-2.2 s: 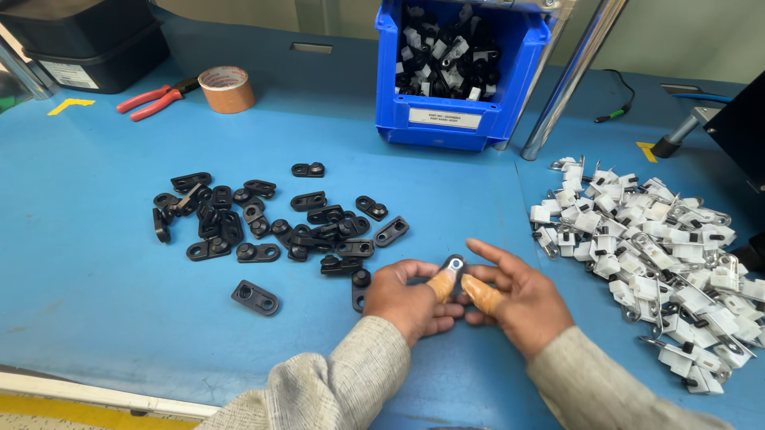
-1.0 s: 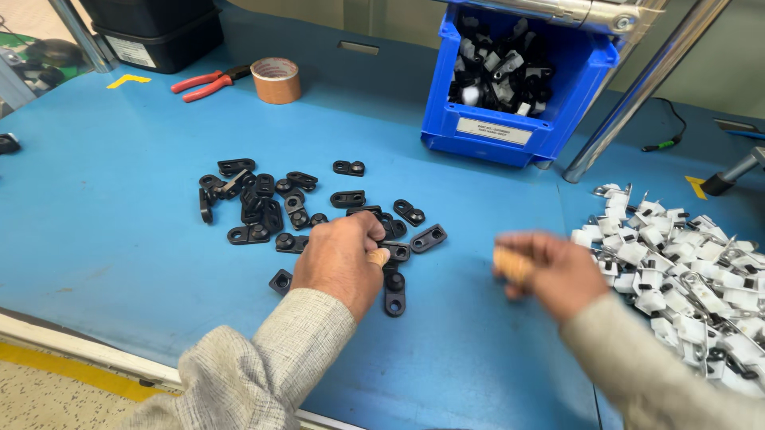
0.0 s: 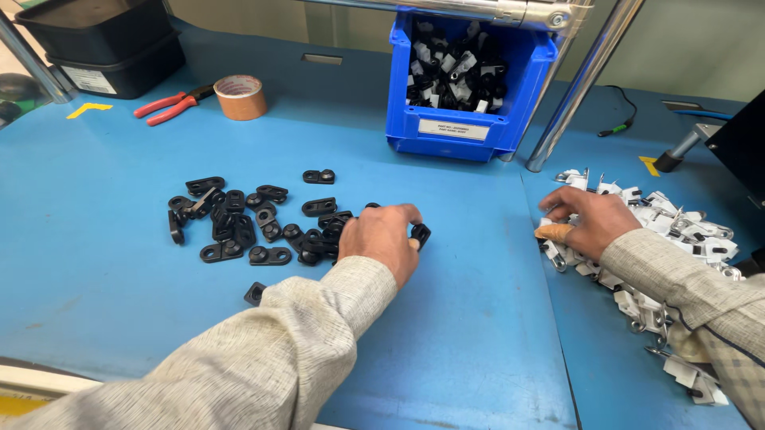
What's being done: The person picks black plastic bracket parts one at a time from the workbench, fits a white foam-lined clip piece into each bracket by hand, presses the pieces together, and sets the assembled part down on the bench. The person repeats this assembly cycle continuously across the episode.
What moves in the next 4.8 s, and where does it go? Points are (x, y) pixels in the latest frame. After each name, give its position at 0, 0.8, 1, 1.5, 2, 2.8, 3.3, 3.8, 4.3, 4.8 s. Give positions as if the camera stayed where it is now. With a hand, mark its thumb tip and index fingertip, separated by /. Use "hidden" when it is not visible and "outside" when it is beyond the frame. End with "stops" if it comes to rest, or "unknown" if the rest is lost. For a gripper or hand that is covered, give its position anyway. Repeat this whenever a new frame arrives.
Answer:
black plastic bracket: (418, 235) (459, 309) (472, 309) (463, 309) (469, 308) (460, 306) (450, 294) (446, 296) (448, 305) (442, 306)
white clip with metal tab: (546, 226) (494, 279) (491, 280) (469, 296) (463, 294) (464, 286) (464, 284) (458, 292) (451, 306) (449, 307)
left hand: (410, 246)/(416, 226) (446, 301)/(437, 297) (457, 303)/(446, 298) (445, 302)/(447, 315) (448, 290)/(442, 301) (440, 296)/(446, 306) (458, 304)/(445, 277) (460, 320)/(444, 283) (455, 323)/(448, 286) (453, 322)/(444, 290)
right hand: (542, 233)/(546, 207) (499, 292)/(501, 263) (487, 295)/(492, 272) (477, 314)/(472, 283) (460, 306)/(460, 278) (464, 291)/(459, 276) (470, 297)/(462, 265) (461, 290)/(458, 283) (464, 300)/(465, 310) (475, 330)/(467, 305)

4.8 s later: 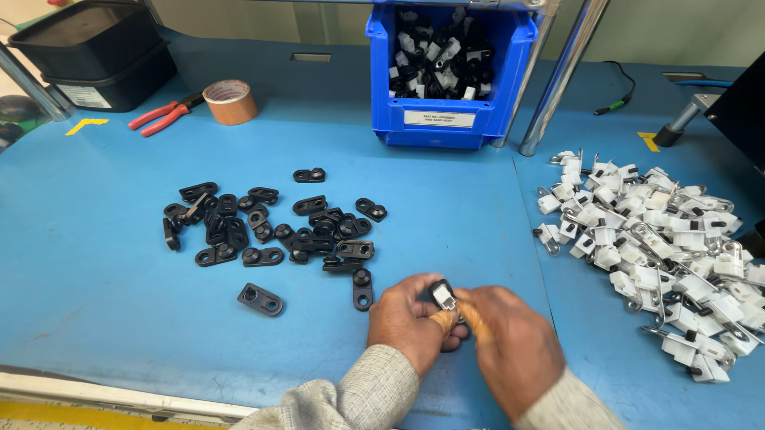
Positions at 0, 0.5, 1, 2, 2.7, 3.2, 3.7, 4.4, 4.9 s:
black plastic bracket: (440, 296) (451, 299) (453, 300) (450, 296) (451, 297) (463, 272) (468, 265) (461, 281) (463, 285)
white clip with metal tab: (445, 297) (454, 298) (454, 298) (449, 294) (452, 297) (467, 273) (471, 264) (464, 280) (466, 281)
left hand: (453, 312)/(444, 280) (459, 315)/(454, 287) (459, 313)/(454, 287) (459, 308)/(443, 284) (471, 309)/(449, 291) (454, 276)/(458, 281) (464, 272)/(464, 275) (454, 288)/(459, 291) (468, 292)/(471, 290)
right hand: (476, 318)/(467, 294) (481, 305)/(472, 303) (478, 294)/(468, 298) (482, 303)/(471, 306) (479, 300)/(471, 298) (493, 264)/(481, 272) (489, 277)/(481, 277) (483, 283)/(478, 280) (479, 285)/(479, 282)

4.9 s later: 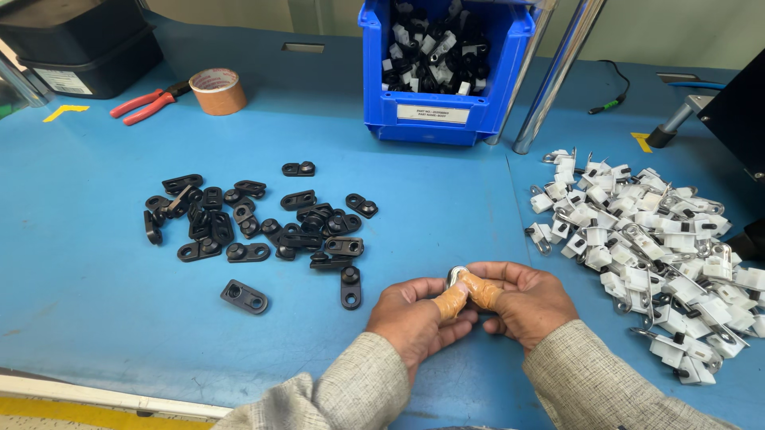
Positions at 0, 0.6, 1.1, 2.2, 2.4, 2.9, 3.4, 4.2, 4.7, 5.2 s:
black plastic bracket: (454, 283) (458, 283) (456, 283) (455, 298) (457, 294) (454, 287) (455, 279) (464, 312) hidden hidden
white clip with metal tab: (457, 279) (460, 282) (460, 282) (462, 300) (463, 293) (460, 285) (455, 276) (457, 307) hidden hidden
left hand: (458, 290)/(462, 289) (462, 293)/(455, 287) (463, 295)/(449, 286) (477, 310)/(450, 298) (468, 303)/(450, 299) (465, 296)/(448, 294) (452, 276)/(448, 286) (458, 330)/(443, 284) (365, 279)/(355, 258) (366, 302)/(349, 249)
right hand: (469, 283)/(470, 280) (488, 276)/(474, 280) (487, 275)/(474, 275) (477, 283)/(473, 287) (481, 268)/(473, 281) (482, 276)/(471, 274) (477, 320)/(469, 289) (473, 295)/(460, 289) (495, 246)/(491, 227) (545, 245)/(559, 224)

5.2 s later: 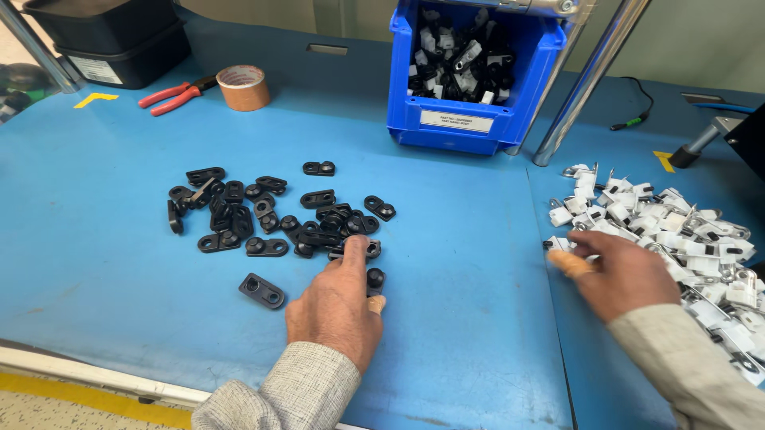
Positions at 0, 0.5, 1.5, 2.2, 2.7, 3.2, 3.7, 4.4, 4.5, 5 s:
black plastic bracket: (374, 283) (400, 305) (416, 320) (458, 326) (446, 326) (437, 321) (441, 313) (438, 307) stops
white clip with metal tab: (558, 247) (560, 245) (505, 285) (467, 297) (449, 309) (437, 310) (440, 292) (444, 286) (442, 284) (442, 292)
left hand: (376, 305)/(362, 250) (409, 297)/(397, 282) (413, 309)/(397, 304) (442, 316)/(425, 307) (430, 321)/(419, 333) (421, 292)/(419, 306) (432, 314)/(416, 318) (429, 305)/(419, 301) (435, 310)/(418, 284) (446, 323)/(430, 286)
right hand: (558, 260)/(574, 239) (570, 260)/(568, 248) (501, 299)/(508, 283) (470, 312)/(473, 287) (460, 327)/(458, 295) (444, 319)/(437, 296) (445, 302)/(436, 276) (444, 294)/(440, 266) (444, 295)/(442, 262) (456, 300)/(449, 288)

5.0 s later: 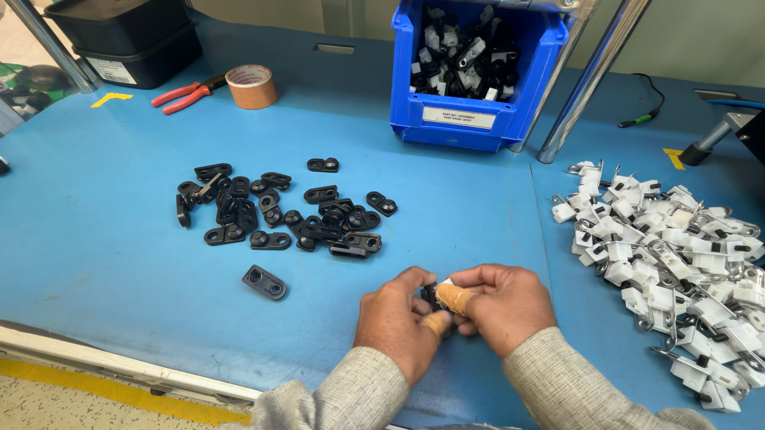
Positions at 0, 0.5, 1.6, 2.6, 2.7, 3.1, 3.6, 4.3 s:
white clip with metal tab: (443, 288) (435, 301) (432, 300) (424, 300) (432, 304) (433, 303) (448, 296) (440, 292)
left hand: (448, 319)/(433, 283) (445, 317)/(435, 287) (440, 316)/(429, 288) (439, 308)/(422, 294) (436, 307)/(421, 293) (438, 305)/(431, 297) (437, 312)/(432, 306) (438, 296)/(430, 306)
right hand: (459, 297)/(452, 286) (451, 302)/(447, 301) (472, 324)/(451, 308) (452, 298)/(447, 303) (452, 300)/(448, 304) (456, 285)/(452, 291) (468, 263)/(453, 279) (469, 280)/(454, 288)

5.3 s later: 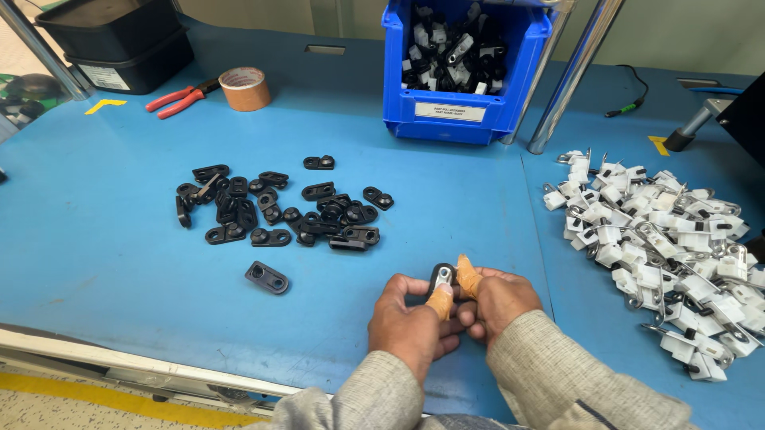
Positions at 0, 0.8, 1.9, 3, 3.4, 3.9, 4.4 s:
black plastic bracket: (442, 283) (427, 281) (432, 279) (464, 303) hidden hidden hidden
white clip with metal tab: (443, 279) (427, 277) (431, 274) (459, 298) hidden hidden hidden
black plastic bracket: (268, 278) (268, 278) (268, 278) (268, 278) (276, 278) (286, 277) (435, 317)
white clip with metal tab: (675, 345) (675, 345) (675, 345) hidden hidden hidden (636, 342)
left hand: (444, 284)/(435, 292) (427, 281)/(426, 293) (429, 268)/(429, 289) (454, 313)/(439, 295) (319, 258)/(310, 242) (308, 300)/(291, 260) (442, 349)/(446, 297)
right hand: (468, 284)/(455, 276) (446, 317)/(439, 292) (474, 299)/(465, 287) (475, 279)/(463, 276) (493, 192)/(486, 188) (568, 315)/(561, 297) (676, 376)/(668, 331)

